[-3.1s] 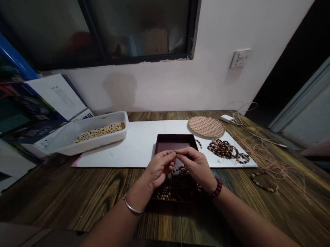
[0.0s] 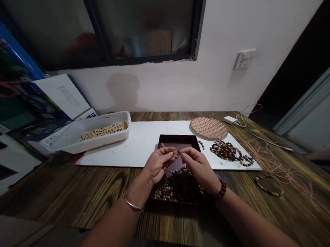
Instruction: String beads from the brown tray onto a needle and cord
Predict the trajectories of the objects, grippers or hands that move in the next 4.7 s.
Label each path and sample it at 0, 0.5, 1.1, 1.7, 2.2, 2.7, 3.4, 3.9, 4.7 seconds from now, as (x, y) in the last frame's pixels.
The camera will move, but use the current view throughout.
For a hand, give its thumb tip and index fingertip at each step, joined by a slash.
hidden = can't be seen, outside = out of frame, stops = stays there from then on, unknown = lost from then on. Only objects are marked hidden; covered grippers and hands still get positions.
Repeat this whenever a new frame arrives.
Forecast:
left hand: (173, 153)/(174, 150) (168, 147)/(174, 150) (172, 147)/(175, 152) (173, 149)/(172, 158) (174, 150)/(173, 160) (178, 153)/(178, 155) (175, 155)/(177, 155) (179, 155)/(178, 156) (179, 155)/(178, 157)
right hand: (181, 154)/(180, 156) (182, 155)/(179, 157) (183, 156)/(177, 158) (181, 159)/(176, 161) (179, 157)/(176, 161) (181, 155)/(178, 158) (180, 153)/(180, 155) (179, 154)/(177, 155) (183, 154)/(181, 149)

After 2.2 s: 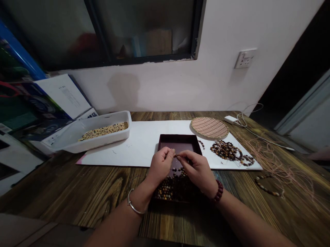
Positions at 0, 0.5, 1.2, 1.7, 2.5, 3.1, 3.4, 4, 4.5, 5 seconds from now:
beaded cord with needle: (177, 169) (178, 169) (180, 169) (179, 169) (178, 169) (169, 173) (163, 171) (172, 170) (178, 170) (179, 170)
small brown bead: hidden hidden hidden hidden hidden hidden hidden (173, 158) (177, 153) (175, 152)
left hand: (175, 150)/(173, 160) (178, 153)/(179, 155) (175, 155)/(177, 155) (180, 154)/(178, 155) (179, 155)/(178, 157) (166, 145)/(163, 146) (167, 143)/(162, 149) (172, 148)/(169, 150) (179, 153)/(176, 156) (176, 150)/(176, 153)
right hand: (179, 157)/(176, 161) (182, 155)/(178, 158) (181, 152)/(180, 154) (179, 154)/(178, 154) (184, 153)/(181, 149) (176, 169)/(175, 174) (172, 175)/(167, 179) (175, 160)/(172, 160) (179, 154)/(176, 152) (185, 152)/(180, 151)

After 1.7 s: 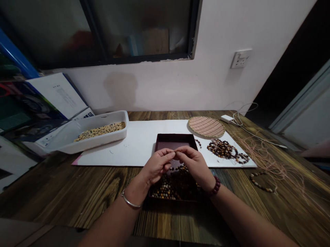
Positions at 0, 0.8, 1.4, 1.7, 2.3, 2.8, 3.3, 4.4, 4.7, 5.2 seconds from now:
beaded cord with needle: (176, 168) (175, 168) (166, 172) (160, 170) (169, 169) (175, 169) stops
small brown bead: hidden hidden hidden hidden (170, 157) (174, 152) (172, 151) hidden hidden hidden
left hand: (176, 153)/(175, 154) (176, 154)/(175, 156) (163, 144)/(160, 146) (164, 142)/(160, 148) (169, 147)/(166, 150) (176, 152)/(173, 156) (173, 150)/(173, 152) (174, 152)/(173, 153) (174, 152)/(173, 152) (172, 152)/(172, 151)
right hand: (176, 153)/(175, 153) (180, 152)/(178, 148) (173, 168)/(172, 173) (170, 174)/(164, 178) (172, 159)/(169, 160) (176, 153)/(173, 151) (182, 151)/(177, 150) (180, 154)/(178, 158) stops

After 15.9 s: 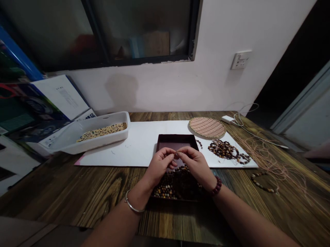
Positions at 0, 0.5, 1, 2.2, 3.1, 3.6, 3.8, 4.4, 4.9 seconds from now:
beaded cord with needle: (177, 168) (179, 168) (177, 168) (178, 165) (170, 167) (177, 169) (176, 163) (177, 162) (170, 168)
left hand: (176, 154)/(176, 154) (175, 157)/(176, 155) (178, 156)/(176, 154) (156, 139)/(156, 141) (163, 145)/(164, 144) stops
right hand: (178, 153)/(177, 156) (180, 150)/(179, 152) (178, 154)/(175, 154) (194, 153)/(193, 158) (178, 170)/(174, 172) (171, 190)/(166, 191) (184, 176)/(180, 180) (186, 184)/(180, 187) (179, 175)/(175, 176)

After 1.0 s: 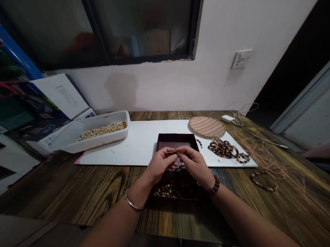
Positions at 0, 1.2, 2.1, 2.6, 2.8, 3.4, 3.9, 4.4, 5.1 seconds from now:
beaded cord with needle: (176, 167) (178, 164) (170, 166) (177, 168) (176, 163) (176, 161) (170, 167) (171, 168) (174, 167)
left hand: (178, 155)/(176, 153) (156, 138)/(156, 140) (163, 144)/(164, 143) (166, 146)/(166, 144) (165, 146)/(165, 144) (164, 145)/(165, 144) (165, 145)/(166, 144) (169, 148)/(169, 147) (170, 148)/(170, 150)
right hand: (178, 153)/(174, 153) (194, 153)/(193, 158) (178, 169)/(173, 171) (171, 188)/(166, 190) (184, 175)/(180, 179) (185, 183)/(180, 186) (178, 174)/(174, 175) (176, 174)/(176, 175) (178, 164)/(177, 167)

